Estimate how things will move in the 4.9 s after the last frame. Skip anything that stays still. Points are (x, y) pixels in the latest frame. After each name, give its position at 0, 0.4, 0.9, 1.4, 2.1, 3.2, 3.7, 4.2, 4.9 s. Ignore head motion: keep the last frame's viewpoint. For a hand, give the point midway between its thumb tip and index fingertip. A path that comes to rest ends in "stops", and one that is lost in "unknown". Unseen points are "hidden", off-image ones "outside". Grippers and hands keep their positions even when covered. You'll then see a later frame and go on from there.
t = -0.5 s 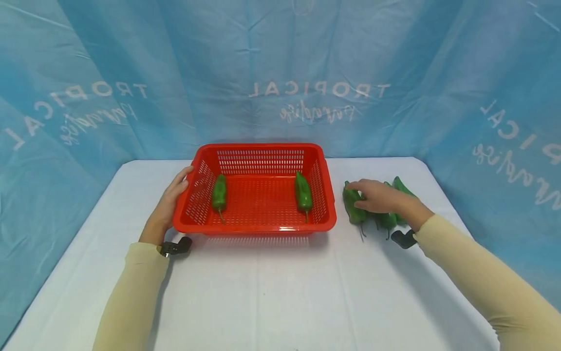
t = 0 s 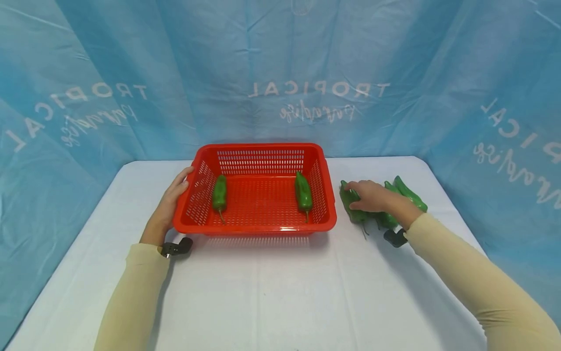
green pepper: (352, 203) (350, 204) (348, 201) (352, 196) (353, 186) (334, 184) (317, 182) (293, 181) (273, 182)
right hand: (348, 199) (343, 204) (343, 201) (346, 196) (351, 190) (330, 189) (313, 187) (290, 187) (267, 184)

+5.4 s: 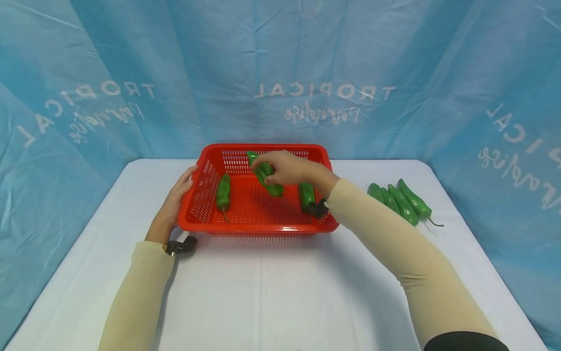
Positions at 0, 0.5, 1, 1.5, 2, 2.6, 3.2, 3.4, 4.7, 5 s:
green pepper: (266, 175) (257, 174) (246, 183) (247, 187) (247, 193) (245, 194) (241, 194) (239, 195) stops
right hand: (259, 177) (251, 176) (241, 182) (243, 183) (243, 188) (245, 188) (244, 190) (242, 191) (249, 182) (257, 172)

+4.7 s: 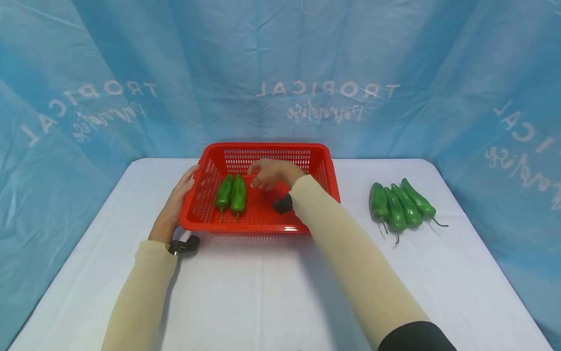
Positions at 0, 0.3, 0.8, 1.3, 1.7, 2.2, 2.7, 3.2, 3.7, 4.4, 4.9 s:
green pepper: (379, 201) (379, 201) (379, 201) (379, 201) (379, 201) (379, 201) (379, 201) (380, 202) (373, 202) (366, 201) (367, 202)
right hand: (251, 182) (259, 171) (283, 166) (306, 181) (342, 186) (372, 192) (383, 196) (380, 197) (374, 202) (364, 203) (364, 203)

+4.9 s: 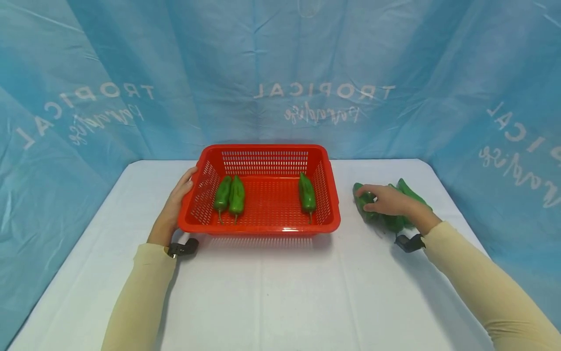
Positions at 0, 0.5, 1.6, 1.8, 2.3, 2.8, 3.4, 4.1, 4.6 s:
green pepper: (365, 202) (362, 196) (366, 188) (366, 186) (366, 179) (362, 167) (343, 163) (312, 163) (288, 170)
right hand: (361, 203) (359, 198) (367, 191) (366, 189) (365, 184) (362, 174) (343, 170) (309, 168) (285, 175)

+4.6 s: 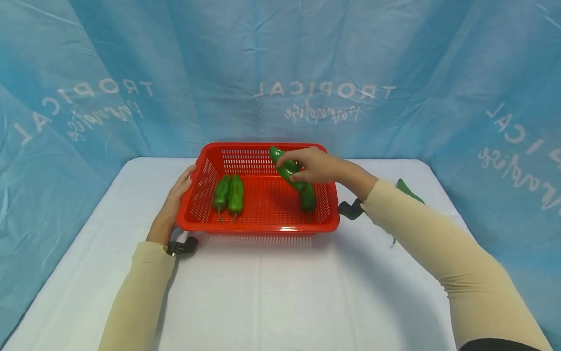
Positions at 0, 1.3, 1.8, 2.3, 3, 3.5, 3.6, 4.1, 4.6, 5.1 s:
green pepper: (288, 169) (269, 175) (265, 181) (259, 189) (260, 194) (257, 193) stops
right hand: (284, 174) (264, 177) (260, 181) (255, 187) (258, 190) (258, 189) (258, 189) (254, 191) (254, 190) (260, 179)

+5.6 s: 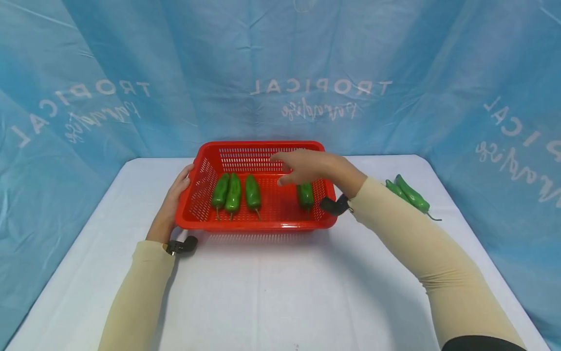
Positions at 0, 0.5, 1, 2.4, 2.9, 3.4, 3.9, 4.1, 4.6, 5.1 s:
green pepper: (387, 206) (387, 206) (387, 206) (379, 207) (372, 205) (370, 209) (371, 204) (373, 196) (372, 170) (357, 163)
right hand: (274, 174) (325, 182) (368, 189) (379, 209) (371, 211) (368, 212) (371, 208) (373, 200) (373, 177) (358, 172)

